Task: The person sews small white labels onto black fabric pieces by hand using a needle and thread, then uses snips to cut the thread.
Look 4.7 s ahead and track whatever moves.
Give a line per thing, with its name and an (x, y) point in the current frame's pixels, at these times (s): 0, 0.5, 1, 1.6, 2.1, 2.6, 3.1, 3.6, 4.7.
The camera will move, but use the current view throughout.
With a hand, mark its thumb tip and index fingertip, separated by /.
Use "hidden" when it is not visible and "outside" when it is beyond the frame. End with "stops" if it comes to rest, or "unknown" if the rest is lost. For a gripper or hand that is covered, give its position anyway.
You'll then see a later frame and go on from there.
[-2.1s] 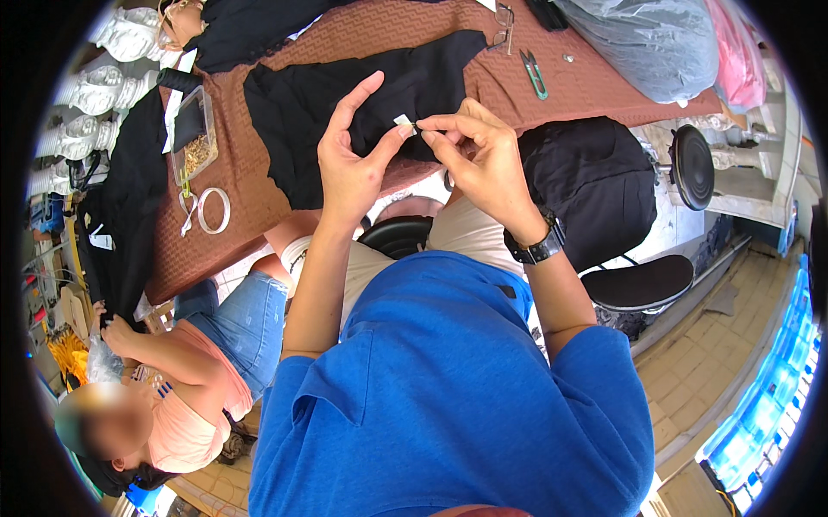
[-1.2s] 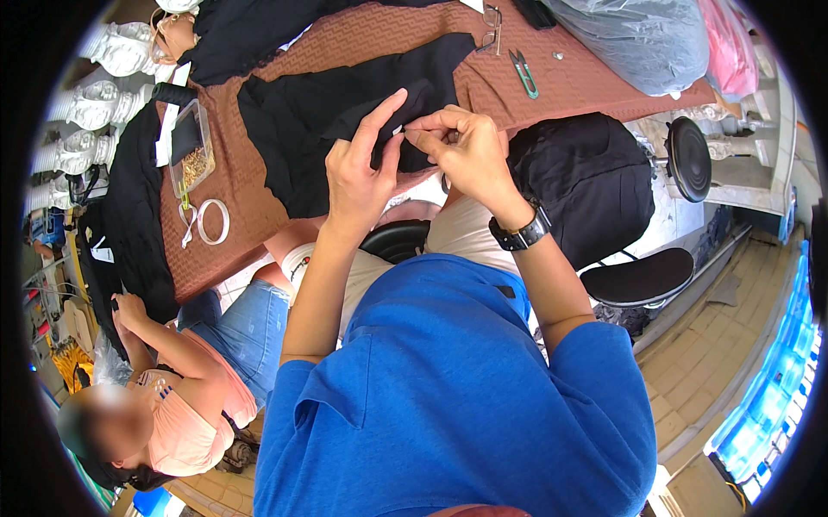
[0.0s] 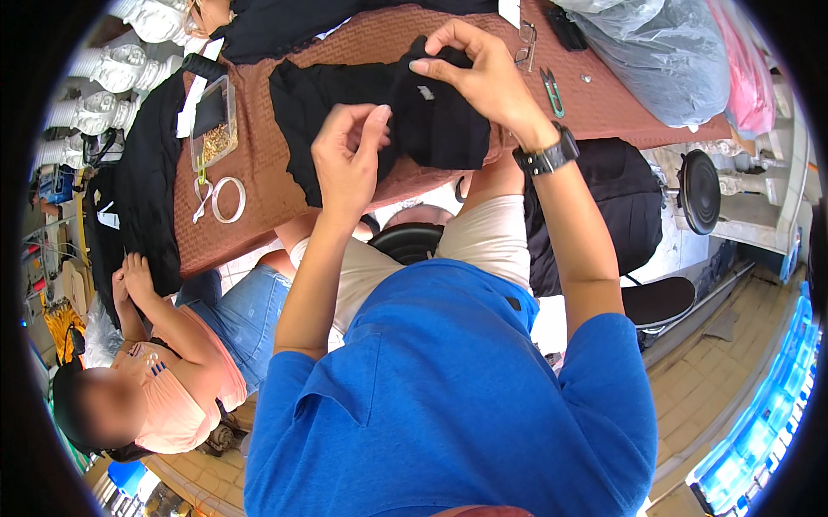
sewing needle with thread: hidden hidden (436, 140) hidden hidden hidden (437, 115) stops
left hand: (375, 105)/(390, 105) (403, 136)/(422, 137) (412, 139)/(426, 138) (428, 143)/(441, 140) (426, 148)/(441, 147) (431, 133)/(450, 136) (410, 118)/(426, 120) (422, 120)/(435, 125) (415, 122)/(425, 119)
right hand: (418, 70)/(430, 60) (434, 202)/(442, 191) (451, 136)/(453, 134) (776, 211)/(764, 196) (801, 269)/(791, 252) (523, 143)/(524, 141) (450, 117)/(460, 116) (444, 119)/(456, 119) (435, 131)/(437, 122)

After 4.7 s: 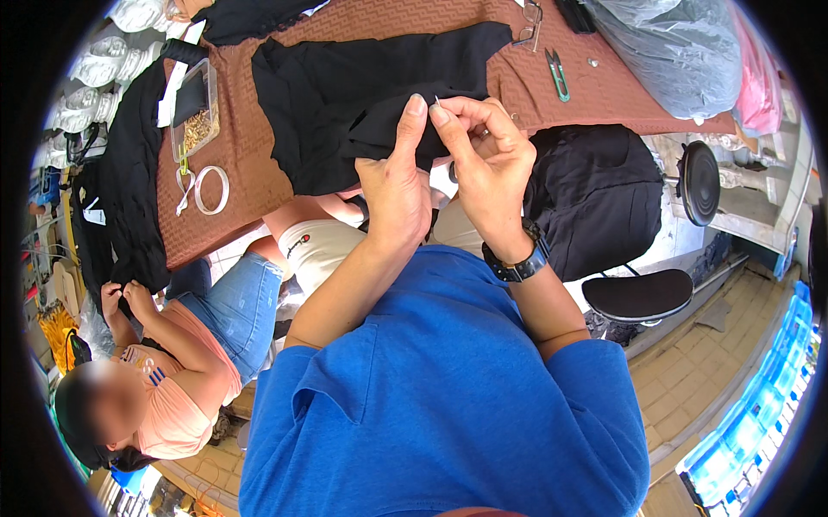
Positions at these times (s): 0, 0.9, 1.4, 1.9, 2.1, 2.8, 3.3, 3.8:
left hand: (415, 105)/(426, 102) (416, 98)/(433, 118) (418, 102)/(432, 120) (416, 104)/(428, 115) (416, 104)/(430, 129) (413, 101)/(422, 105) stops
right hand: (436, 115)/(439, 105) (440, 116)/(440, 106) (440, 114)/(439, 105) (441, 116)/(440, 109) (440, 116)/(439, 108) (438, 122)/(454, 105) (466, 116)/(465, 102) (467, 114)/(481, 99)

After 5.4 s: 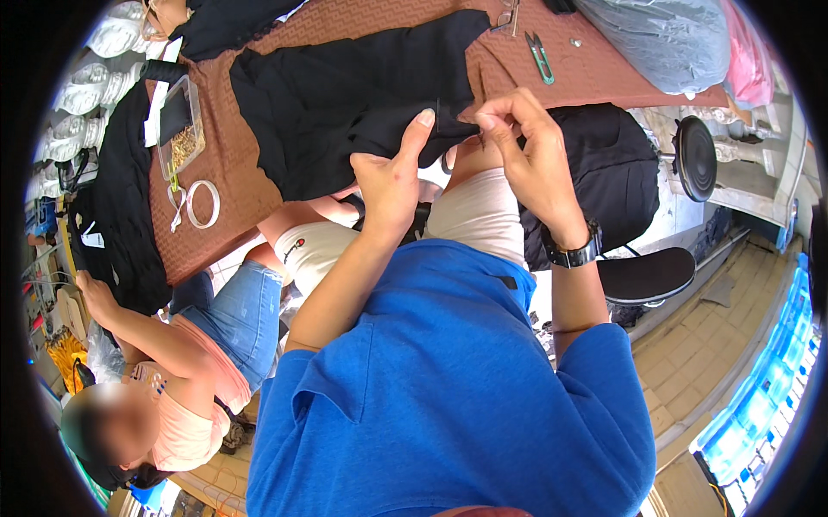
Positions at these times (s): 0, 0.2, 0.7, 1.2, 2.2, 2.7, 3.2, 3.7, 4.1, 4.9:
sewing needle with thread: (437, 114) (440, 113) (453, 116) (452, 123) (430, 100) (432, 105) hidden hidden hidden hidden
left hand: (427, 117)/(431, 122) (430, 115)/(433, 117) (455, 129)/(448, 126) (454, 130)/(446, 132) (427, 109)/(428, 106) (427, 118)/(426, 111) (441, 140)/(437, 137) (437, 147)/(433, 139) (449, 159)/(447, 151) (415, 142)/(412, 136)
right hand: (482, 119)/(484, 121) (491, 125)/(488, 128) (515, 126)/(517, 123) (491, 93)/(493, 90) (438, 164)/(449, 155) (444, 124)/(441, 109) (624, 43)/(609, 43) (747, 111)/(738, 105) (754, 138)/(746, 136) (728, 80)/(726, 76)

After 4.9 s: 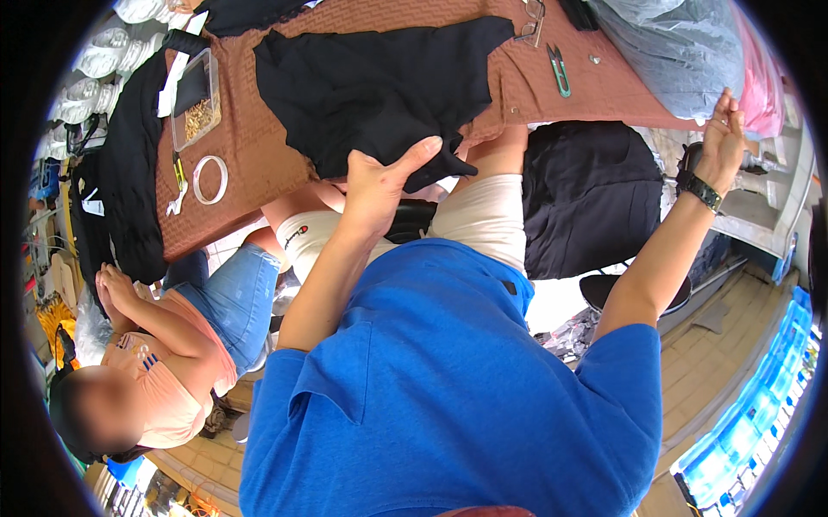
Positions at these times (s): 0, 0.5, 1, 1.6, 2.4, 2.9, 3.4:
black garment with small white label: (380, 97) (373, 97) (365, 99) (355, 94) (356, 92) (360, 92) (365, 91)
sewing needle with thread: hidden (465, 105) (428, 110) (418, 114) (424, 105) hidden hidden
left hand: (431, 139)/(428, 133) (411, 113)/(434, 114) (407, 117)/(424, 111) (408, 111)/(423, 120) (421, 111)/(433, 117) (433, 104)/(438, 100) (398, 99)/(420, 98)
right hand: (736, 107)/(734, 103) (492, 111)/(480, 99) (445, 121)/(442, 108) (435, 123)/(427, 110) (441, 108)/(438, 92) (430, 90)/(447, 82) (482, 139)/(488, 89)

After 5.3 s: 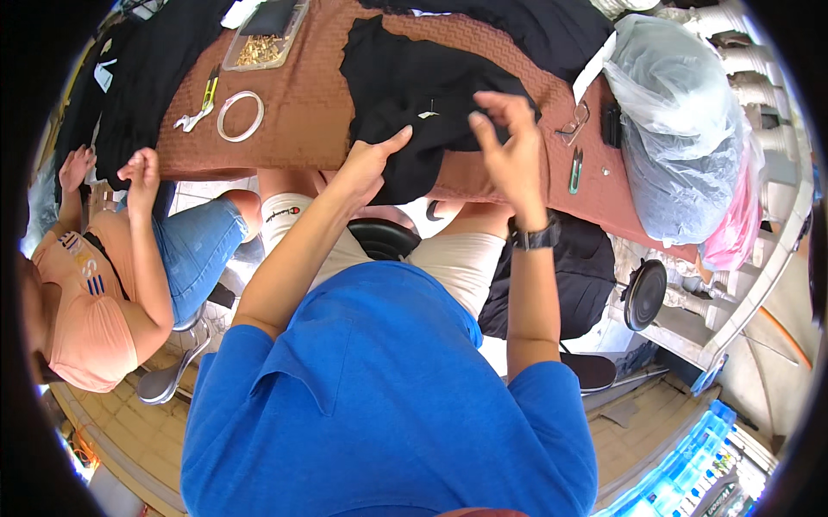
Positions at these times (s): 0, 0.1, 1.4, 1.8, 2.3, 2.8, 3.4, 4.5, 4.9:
black garment with small white label: (424, 98) (425, 102) (433, 104) (436, 106) (433, 107) (435, 109) stops
sewing needle with thread: (431, 106) (431, 109) hidden hidden hidden hidden (479, 166) (477, 155) (476, 151)
left hand: (413, 127)/(418, 123) (413, 131)/(415, 122) (445, 131)/(449, 133) (457, 140)/(464, 146) (452, 137)/(458, 139) (456, 127)/(466, 127) (465, 140)/(473, 144) (451, 144)/(461, 145) (456, 144)/(468, 145)
right hand: (477, 121)/(481, 100) (465, 133)/(470, 110) (540, 195)/(546, 193) (676, 397)/(684, 377) (682, 460)/(684, 449) (662, 477)/(666, 471) (482, 176)/(482, 170) unknown

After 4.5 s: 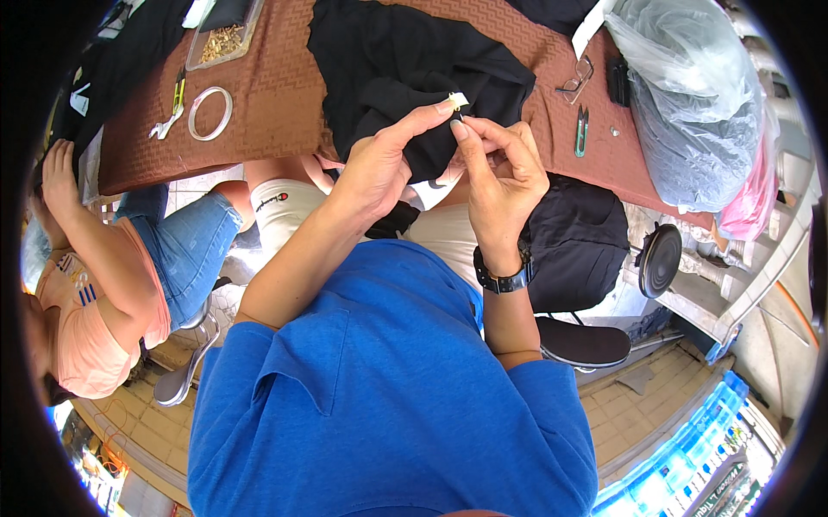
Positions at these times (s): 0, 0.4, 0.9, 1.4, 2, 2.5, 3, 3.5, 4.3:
sewing needle with thread: (459, 119) (457, 115) (460, 115) (458, 113) (456, 112) (451, 102) hidden hidden (456, 108)
left hand: (429, 109)/(444, 108) (433, 108)/(450, 107) (430, 110)/(444, 108) (434, 111)/(449, 109) (430, 100)/(447, 102) (432, 111)/(430, 113) (407, 130)/(437, 101) (396, 108)/(404, 86) (432, 96)/(445, 97)

